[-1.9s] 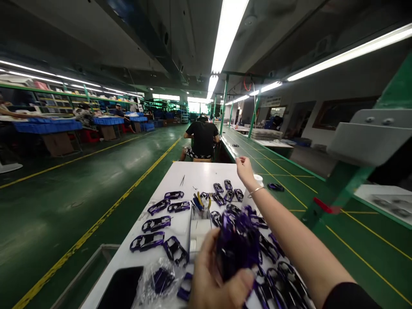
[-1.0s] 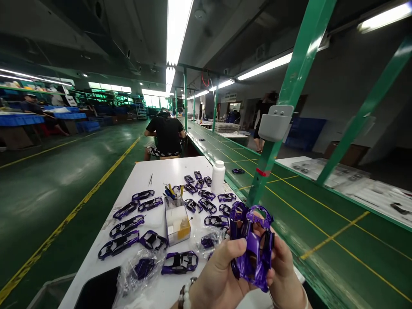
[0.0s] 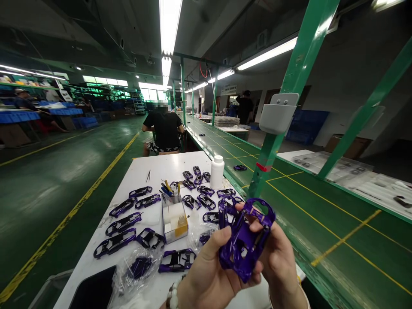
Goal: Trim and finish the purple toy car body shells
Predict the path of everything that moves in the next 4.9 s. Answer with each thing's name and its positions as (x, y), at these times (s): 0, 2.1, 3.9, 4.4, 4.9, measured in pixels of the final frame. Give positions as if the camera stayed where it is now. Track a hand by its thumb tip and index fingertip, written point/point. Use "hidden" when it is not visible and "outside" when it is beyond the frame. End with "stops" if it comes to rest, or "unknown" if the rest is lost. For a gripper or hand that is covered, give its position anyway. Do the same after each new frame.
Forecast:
purple toy car body shell: (229, 240) hidden hidden hidden (196, 220)
purple toy car body shell: (249, 240) hidden hidden hidden (239, 227)

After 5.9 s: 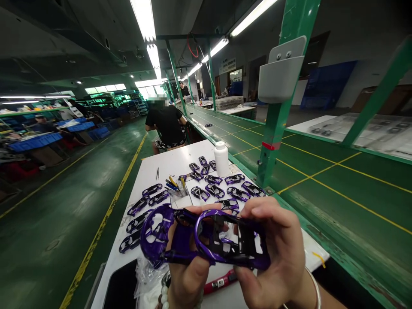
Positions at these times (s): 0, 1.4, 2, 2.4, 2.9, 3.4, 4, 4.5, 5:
purple toy car body shell: (173, 236) (171, 256) (172, 253) (172, 254) (174, 250) (191, 225) (190, 229) (174, 286) (186, 251)
purple toy car body shell: (232, 240) (237, 259) (237, 257) (239, 256) (238, 253) (237, 232) (238, 230) (244, 257) (251, 241)
left hand: (203, 252)/(199, 213) (209, 270)/(202, 227) (220, 263)/(203, 224) (214, 264)/(203, 223) (212, 275)/(204, 224) (210, 220)/(206, 204) (224, 231)/(212, 205) (238, 293)/(215, 245) (235, 262)/(214, 223)
right hand: (240, 262)/(255, 218) (244, 287)/(283, 234) (232, 268)/(277, 226) (230, 267)/(281, 222) (234, 268)/(277, 222) (229, 247)/(245, 203) (233, 241)/(248, 202) (245, 271)/(266, 239) (249, 259)/(269, 222)

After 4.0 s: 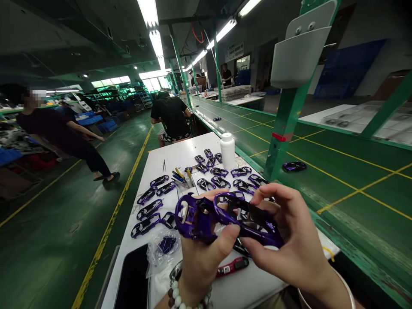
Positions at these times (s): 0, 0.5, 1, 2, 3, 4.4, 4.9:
purple toy car body shell: (198, 218) (185, 273) (196, 239) (221, 200) (222, 206) (229, 207) (230, 207)
purple toy car body shell: (248, 221) (254, 247) (261, 233) (255, 221) (250, 253) (287, 257) (292, 262)
left hand: (233, 222)/(221, 196) (251, 284)/(226, 235) (247, 253)/(223, 213) (240, 210)/(227, 197) (231, 207)/(233, 199) (240, 218)/(232, 208) (235, 209)/(229, 207)
right hand: (242, 231)/(259, 193) (254, 260)/(281, 232) (258, 249)/(283, 214) (245, 193)/(250, 202) (239, 242)/(232, 245) (258, 213)/(258, 228) (256, 212)/(255, 227)

